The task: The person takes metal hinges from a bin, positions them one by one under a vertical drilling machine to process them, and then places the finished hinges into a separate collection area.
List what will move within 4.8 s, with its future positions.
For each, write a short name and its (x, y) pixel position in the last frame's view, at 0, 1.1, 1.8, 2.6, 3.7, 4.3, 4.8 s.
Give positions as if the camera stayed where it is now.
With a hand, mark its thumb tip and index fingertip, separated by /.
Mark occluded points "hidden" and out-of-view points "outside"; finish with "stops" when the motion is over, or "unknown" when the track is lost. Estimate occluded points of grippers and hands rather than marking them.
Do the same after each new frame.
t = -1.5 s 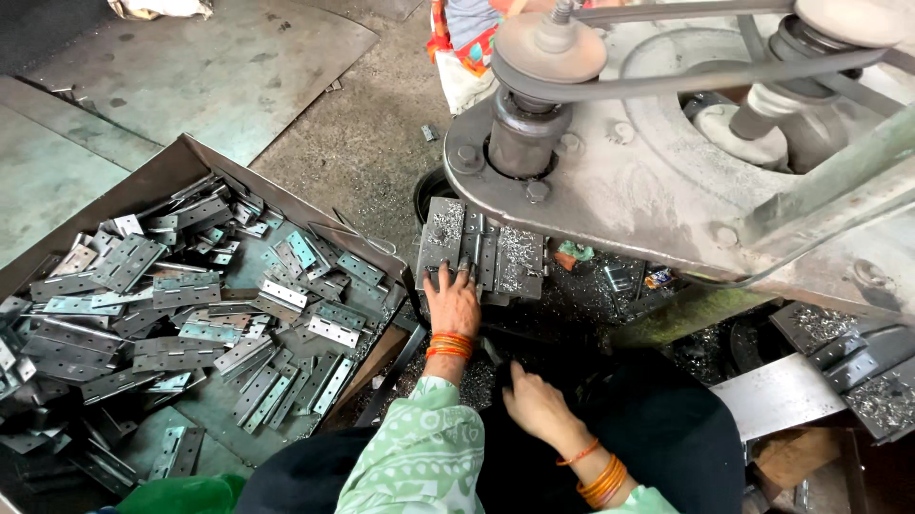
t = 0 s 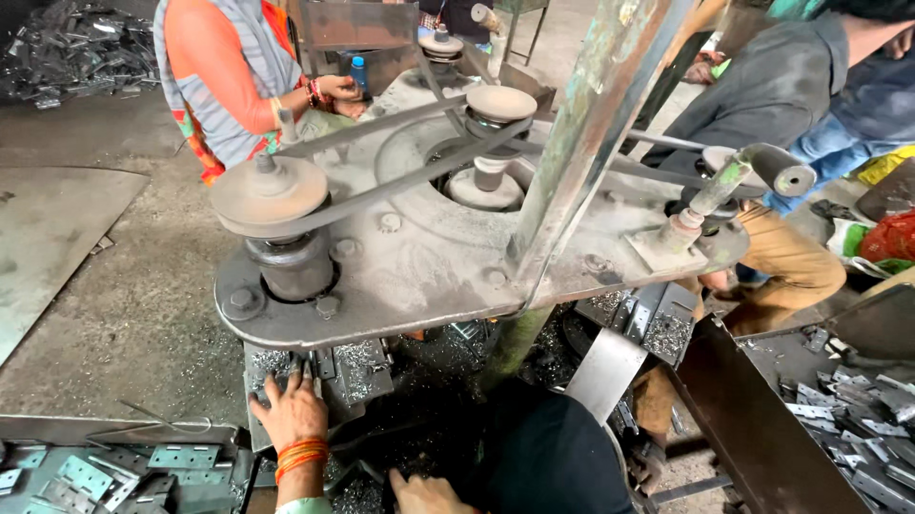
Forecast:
left hand: (311, 388)/(306, 375) (301, 401)/(300, 377) (305, 413)/(298, 392) (305, 419)/(302, 395) (308, 412)/(306, 392) (310, 390)/(298, 374) (303, 384)/(297, 372)

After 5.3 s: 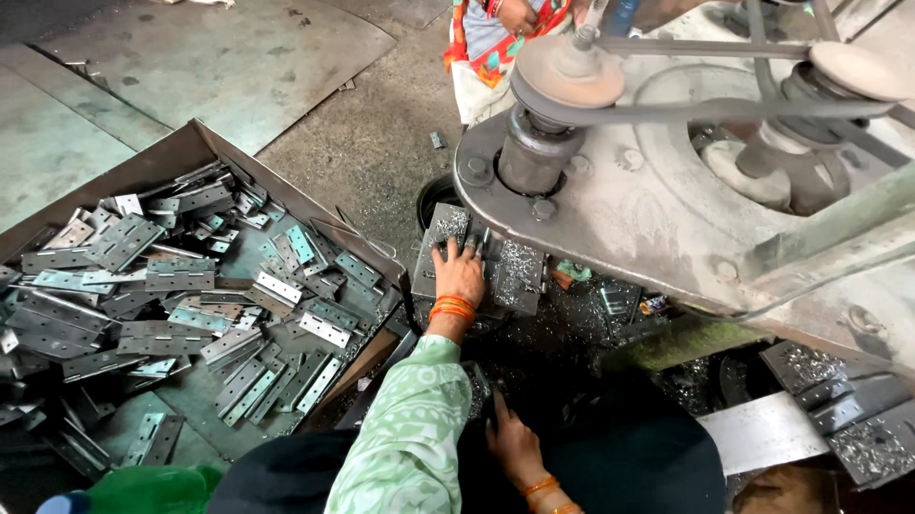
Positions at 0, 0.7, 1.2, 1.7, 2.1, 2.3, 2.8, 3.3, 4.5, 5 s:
steel butt hinge: (482, 246) (477, 298) (460, 295) (472, 284) (468, 271) (470, 260) (472, 256) (474, 253) (475, 240) (322, 307)
drill machine lever handle: (489, 388) (486, 368) (484, 353) (484, 353) (478, 348) (482, 360) (482, 354) (482, 373) (488, 381) (477, 375)
left hand: (476, 264)/(473, 254) (464, 336)/(463, 320) (454, 310)/(454, 295) (445, 281)/(436, 264) (468, 301)/(462, 288) (467, 291)/(462, 282) (464, 290)/(463, 278) (464, 284)/(465, 270) (471, 259)/(467, 248) (339, 315)/(311, 307)
right hand: (489, 424)/(499, 388) (496, 401)/(502, 367) (508, 339)/(518, 308) (500, 305)/(500, 290) (484, 343)/(488, 313) (487, 404)/(500, 359) (492, 395)/(500, 361) (488, 413)/(496, 374) (489, 422)/(498, 382) (481, 411)/(485, 374)

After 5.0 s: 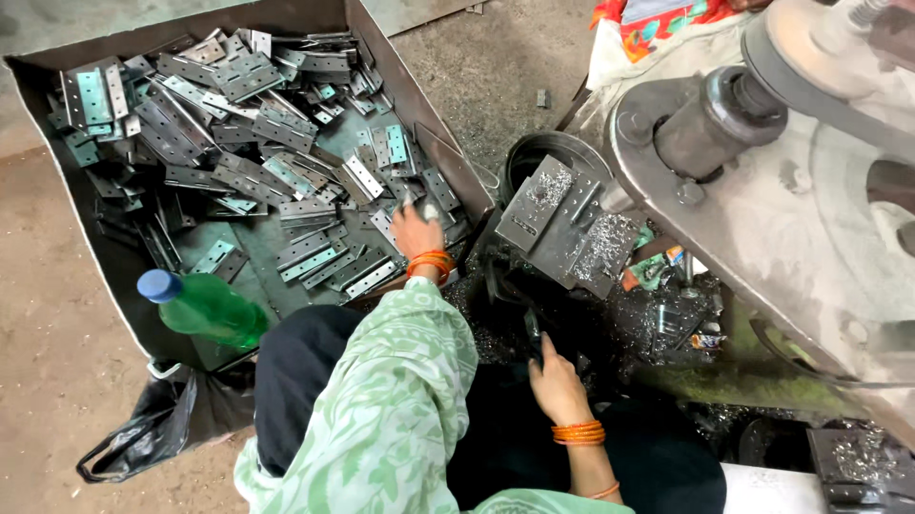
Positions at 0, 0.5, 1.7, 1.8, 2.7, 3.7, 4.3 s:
steel butt hinge: (386, 226) (387, 209) (573, 234) (574, 240) (572, 220) (575, 217) (582, 201)
drill machine lever handle: (533, 328) (538, 317) (531, 314) (533, 318) (537, 307) (535, 306) (541, 302)
left hand: (430, 218)/(408, 200) (412, 220)/(381, 213) (560, 280)/(562, 246) (562, 284)/(570, 249) (559, 253)/(570, 232) (549, 253)/(563, 242) (557, 237)/(573, 222)
right hand: (530, 360)/(547, 330) (540, 350)/(559, 321) (535, 347)/(548, 322) (534, 346)/(551, 321) (550, 345)/(557, 325) (541, 334)/(554, 315) (545, 331)/(559, 308)

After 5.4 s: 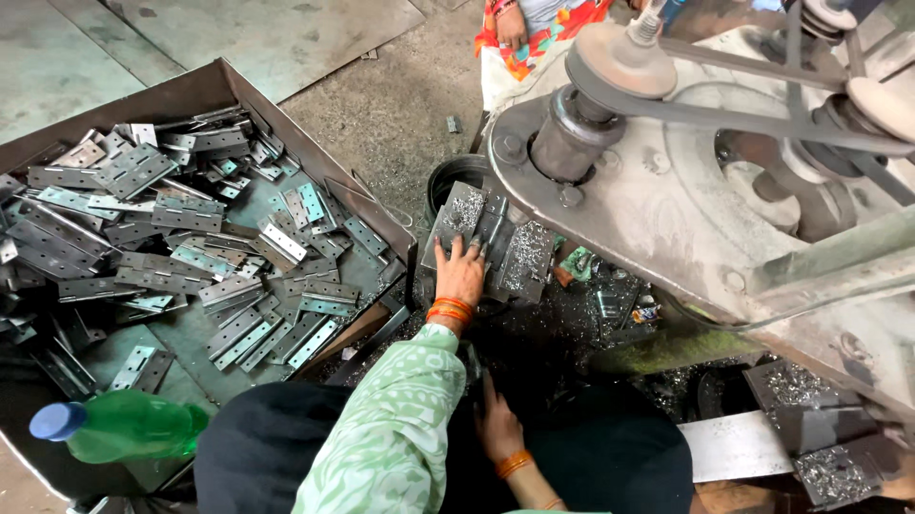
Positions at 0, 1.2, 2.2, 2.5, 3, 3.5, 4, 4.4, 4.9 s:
steel butt hinge: (495, 228) (495, 230) (479, 286) (475, 291) (511, 276) (481, 265) (486, 252) (493, 239) (491, 237)
drill machine lever handle: (476, 368) (485, 367) (480, 361) (481, 359) (477, 349) (477, 349) (477, 380) (485, 347) (484, 359)
left hand: (479, 263)/(480, 251) (487, 262)/(488, 248) (459, 323)/(461, 306) (470, 309)/(472, 293) (481, 281)/(478, 266) (475, 295)/(470, 279) (476, 284)/(477, 267) (481, 268)/(480, 260) (478, 268)/(477, 262)
right hand: (475, 405)/(488, 367) (486, 398)/(493, 364) (484, 395)/(493, 362) (484, 381)/(495, 355) (533, 295)/(541, 285) (490, 316)/(491, 291) (473, 420)/(490, 378) (491, 391)/(501, 354) (487, 393)/(496, 356)

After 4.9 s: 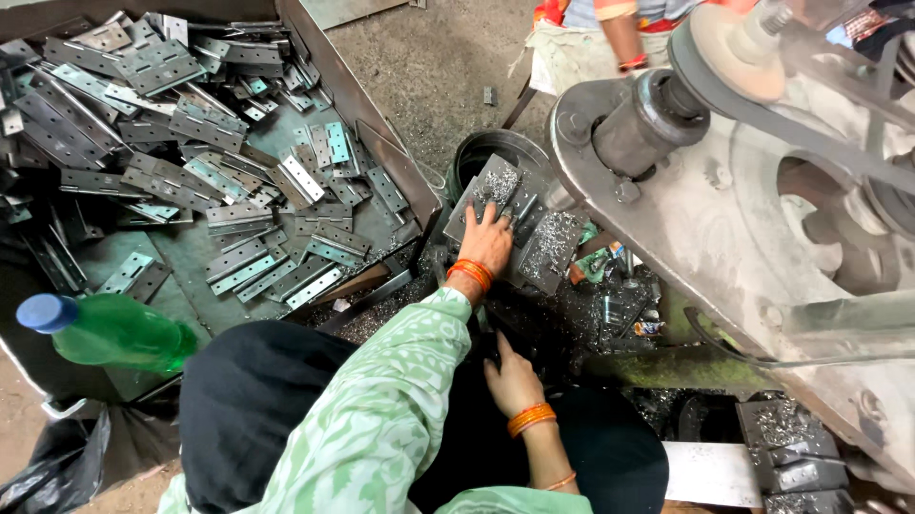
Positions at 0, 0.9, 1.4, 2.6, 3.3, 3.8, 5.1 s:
steel butt hinge: (523, 211) (530, 199) (389, 211) hidden hidden hidden hidden
steel butt hinge: (337, 246) (337, 246) (337, 246) (447, 197) (502, 245) (523, 203) (525, 193)
drill machine lever handle: (488, 331) (476, 358) (490, 327) (484, 322) (487, 325) (479, 333) (473, 339)
left hand: (503, 240)/(502, 233) (511, 233)/(512, 223) (396, 223)/(380, 201) (444, 219)/(447, 182) (492, 275)/(495, 260) (495, 252)/(497, 241) (499, 239)/(502, 227)
right hand: (486, 364)/(501, 331) (468, 383)/(485, 348) (490, 362)/(503, 329) (483, 360)/(498, 327) (487, 355)/(501, 324) (473, 372)/(490, 338) (467, 380)/(487, 344)

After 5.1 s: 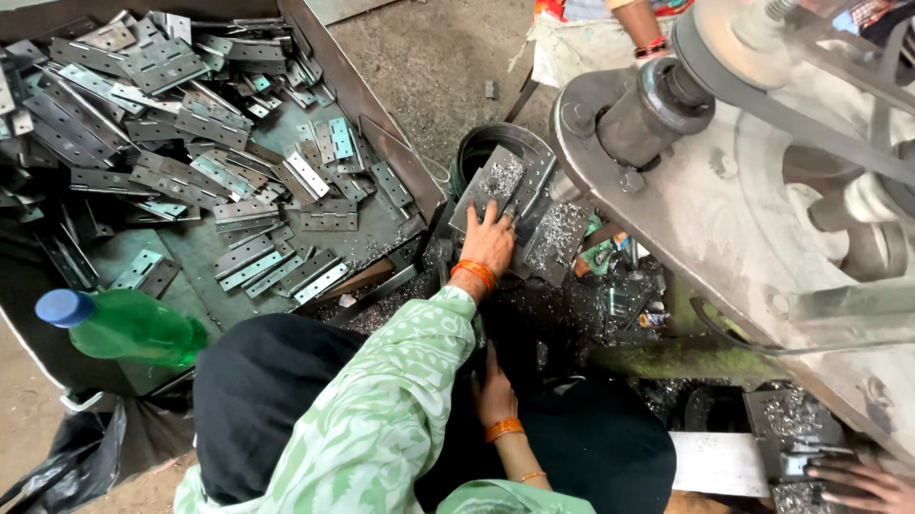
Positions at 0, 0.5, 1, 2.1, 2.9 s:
steel butt hinge: (530, 193) (527, 207) (533, 197) (511, 251) (534, 249)
drill machine lever handle: (480, 340) (478, 347) (486, 331) (489, 327) (494, 313)
left hand: (505, 239)/(508, 227) (508, 236)/(508, 228) (512, 230)/(511, 221) (485, 282)/(484, 271) (483, 233)/(489, 212)
right hand: (475, 380)/(495, 345) (472, 380)/(491, 347) (484, 366)/(497, 333) (487, 362)/(502, 330) (546, 271)/(552, 255)

